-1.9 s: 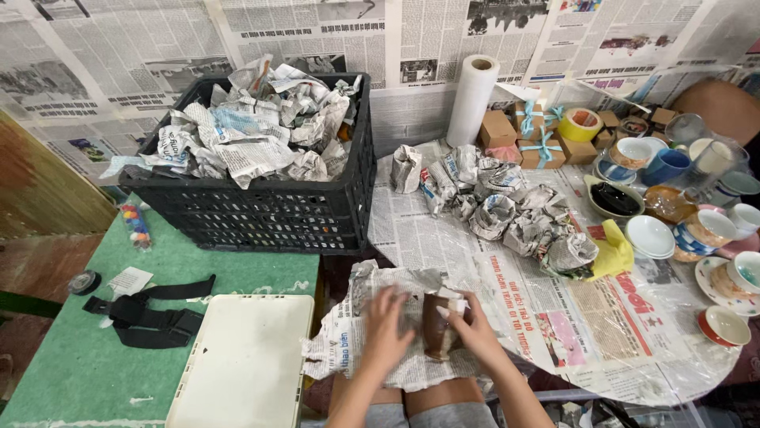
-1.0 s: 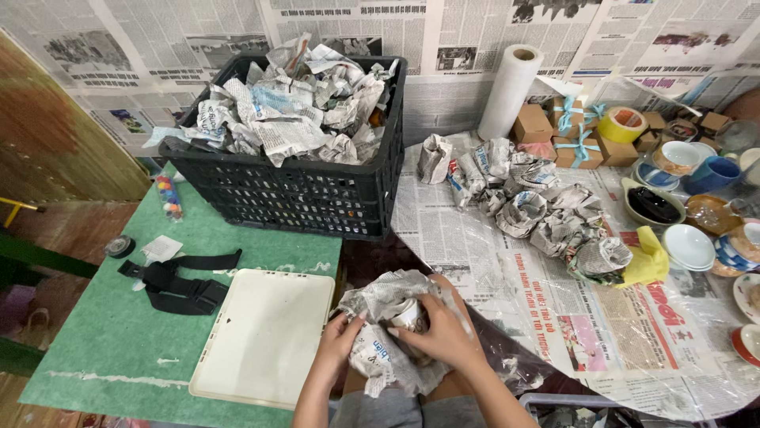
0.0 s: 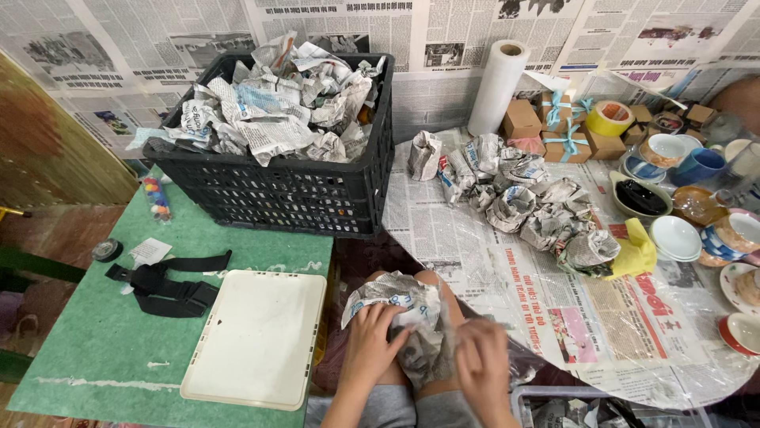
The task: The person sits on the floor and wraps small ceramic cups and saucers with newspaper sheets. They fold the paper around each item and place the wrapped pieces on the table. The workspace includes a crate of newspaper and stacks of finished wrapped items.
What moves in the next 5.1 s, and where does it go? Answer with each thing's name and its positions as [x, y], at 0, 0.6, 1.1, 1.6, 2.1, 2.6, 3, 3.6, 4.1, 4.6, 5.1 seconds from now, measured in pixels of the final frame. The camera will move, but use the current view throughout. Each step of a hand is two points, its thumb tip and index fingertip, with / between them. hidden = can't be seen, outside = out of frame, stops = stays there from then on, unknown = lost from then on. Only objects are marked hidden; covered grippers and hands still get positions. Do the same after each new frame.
newspaper sheet with blue lettering: [401, 315] [399, 303] [401, 295] [389, 302] [389, 315] [388, 314] [398, 306] [404, 304] [434, 287] [443, 290] [452, 294]
left hand: [416, 330]/[401, 308] [398, 309]/[383, 307] [417, 293]/[401, 292] [369, 339]/[357, 318] [355, 290]/[358, 278] [361, 279]/[364, 271] [403, 345]/[406, 294] [405, 324]/[392, 279] [392, 310]/[365, 277] [462, 307]/[439, 273] [448, 301]/[447, 283]
right hand: [456, 340]/[464, 322] [398, 346]/[415, 304] [404, 355]/[424, 309] [415, 346]/[422, 301] [421, 352]/[407, 312] [421, 351]/[405, 311] [424, 338]/[411, 293] [403, 336]/[400, 290] [432, 312]/[457, 272] [428, 322]/[464, 283] [430, 324]/[447, 285]

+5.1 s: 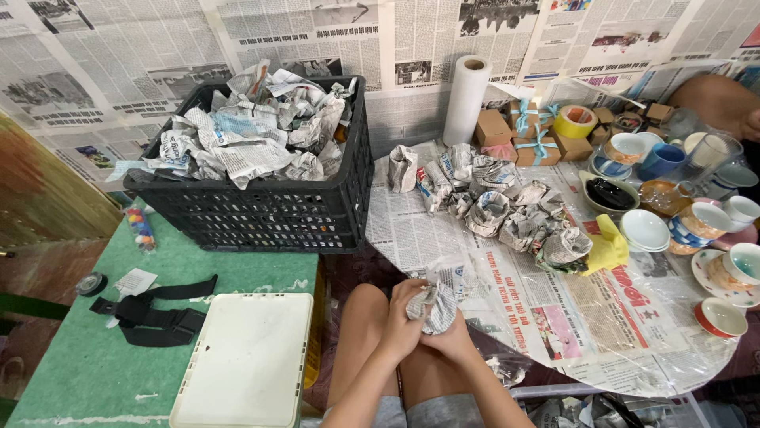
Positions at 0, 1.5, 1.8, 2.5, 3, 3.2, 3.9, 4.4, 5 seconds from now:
left hand: [430, 309]/[428, 292] [442, 323]/[434, 319] [445, 308]/[418, 287] [430, 321]/[434, 305] [433, 312]/[421, 272] [431, 316]/[425, 273] [447, 321]/[436, 320] [443, 316]/[442, 287] [444, 314]/[448, 294]
right hand: [416, 334]/[431, 294] [427, 312]/[436, 289] [421, 314]/[431, 289] [416, 321]/[437, 285] [416, 326]/[435, 285] [415, 329]/[434, 287] [430, 307]/[439, 281] [415, 331]/[438, 290] [416, 323]/[457, 282]

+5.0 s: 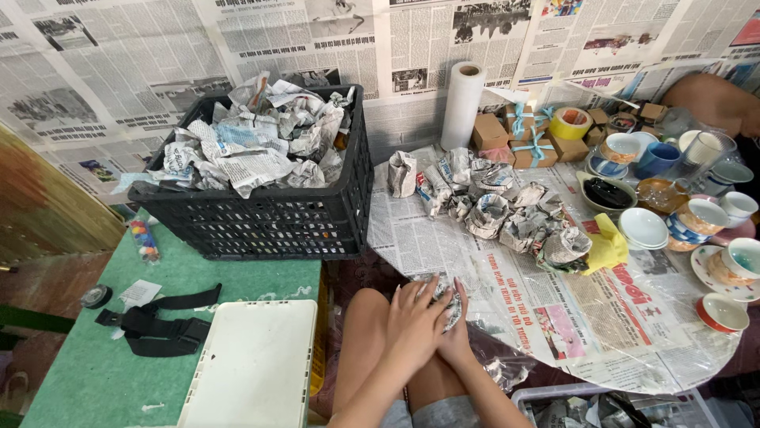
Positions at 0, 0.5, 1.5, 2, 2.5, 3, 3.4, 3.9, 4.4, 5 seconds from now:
newspaper sheet with blue lettering: [443, 303] [435, 308] [437, 304] [444, 304] [441, 308] [437, 309] [441, 304] [441, 304] [446, 288] [419, 296]
left hand: [445, 314]/[448, 294] [442, 309]/[428, 284] [447, 307]/[426, 278] [447, 315]/[445, 308] [434, 313]/[442, 306] [422, 284]/[424, 270] [439, 310]/[436, 282] [421, 291]/[411, 270] [406, 281]/[412, 270] [392, 290]/[412, 282]
right hand: [418, 324]/[458, 282] [416, 330]/[438, 294] [418, 328]/[450, 284] [428, 314]/[443, 290] [419, 326]/[443, 289] [417, 325]/[441, 291] [421, 326]/[446, 289] [424, 324]/[444, 289] [427, 306]/[438, 284] [410, 315]/[416, 265]

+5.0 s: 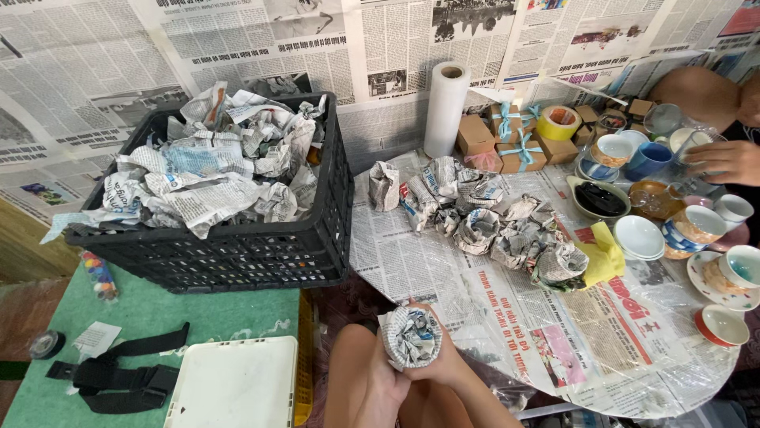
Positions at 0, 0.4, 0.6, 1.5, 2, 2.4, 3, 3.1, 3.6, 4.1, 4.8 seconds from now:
newspaper sheet with blue lettering: [411, 336] [409, 331] [407, 334] [370, 331] [376, 332] [389, 330] [428, 319] [437, 314] [479, 300] [509, 290] [516, 285]
left hand: [381, 327]/[402, 316] [387, 323]/[406, 315] [388, 323]/[406, 316] [357, 316]/[374, 310] [363, 315]/[377, 310] [372, 316]/[389, 308] [401, 304]/[420, 297] [406, 302]/[423, 296] [441, 305]/[449, 292] [475, 295]/[473, 282] [499, 286]/[494, 272]
right hand: [402, 368]/[406, 305] [400, 363]/[406, 298] [397, 365]/[405, 302] [361, 364]/[355, 299] [368, 368]/[370, 305] [379, 363]/[386, 301] [411, 347]/[432, 291] [420, 339]/[441, 290] [458, 317]/[468, 293] [490, 305]/[509, 278] [502, 308]/[529, 293]

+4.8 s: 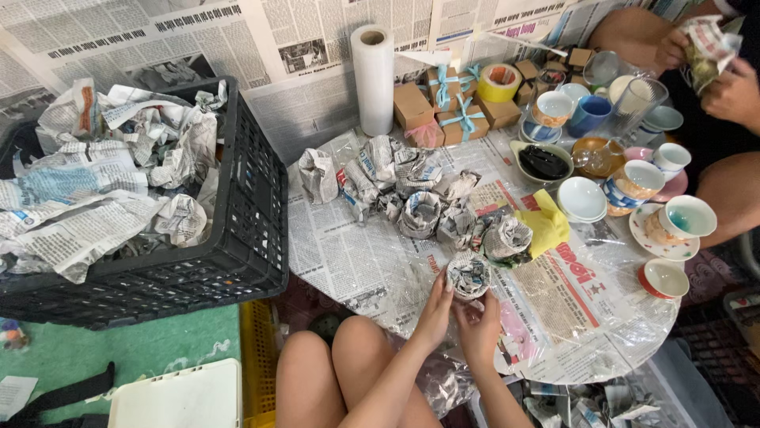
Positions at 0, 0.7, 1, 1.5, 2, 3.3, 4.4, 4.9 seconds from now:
newspaper sheet with blue lettering: [468, 277] [468, 260] stops
newspaper sheet with black headlines: hidden hidden hidden hidden [184, 218] [159, 192] [333, 271] [367, 309]
left hand: [449, 283]/[446, 265] [420, 287]/[415, 265] [325, 312]/[331, 291] [102, 262]/[96, 240] [137, 241]/[130, 231] [113, 204]/[147, 194] [266, 335]/[270, 300] [306, 328]/[303, 311]
right hand: [456, 303]/[482, 283] [432, 312]/[463, 295] [352, 304]/[363, 280] [180, 239]/[164, 216] [223, 219]/[218, 216] [164, 194]/[170, 156] [373, 274]/[369, 270] [404, 311]/[403, 290]

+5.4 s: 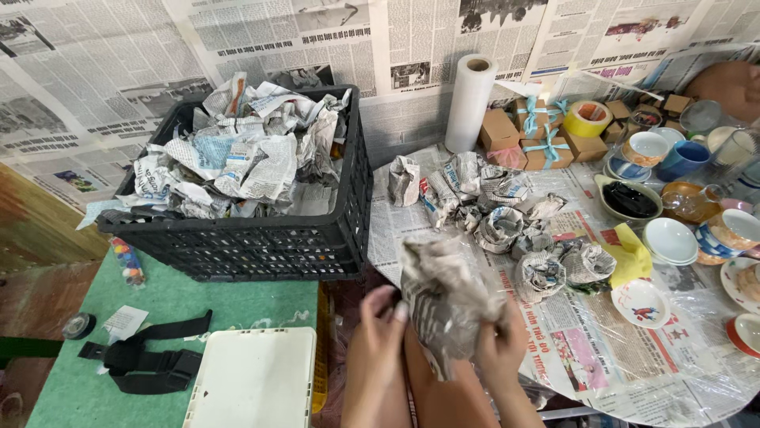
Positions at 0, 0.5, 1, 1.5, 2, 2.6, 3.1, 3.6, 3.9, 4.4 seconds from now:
newspaper sheet with black headlines: [445, 303] [451, 320] [435, 332] [429, 352] [411, 370] [422, 401] [423, 367] [420, 367] [420, 367] [427, 379]
left hand: [406, 314]/[386, 296] [392, 339]/[390, 314] [339, 331]/[349, 317] [354, 353]/[339, 337] [307, 361]/[309, 346] [402, 334]/[402, 326] [353, 310]/[351, 308] [345, 307]/[339, 305] [342, 303]/[337, 302] [425, 367]/[407, 327]
right hand: [486, 314]/[487, 310] [503, 307]/[506, 296] [514, 311]/[514, 302] [509, 341]/[512, 325] [515, 357]/[516, 338] [499, 363]/[495, 339] [493, 331]/[495, 319] [493, 327]/[489, 315] [488, 317]/[500, 314] [480, 328]/[498, 310]

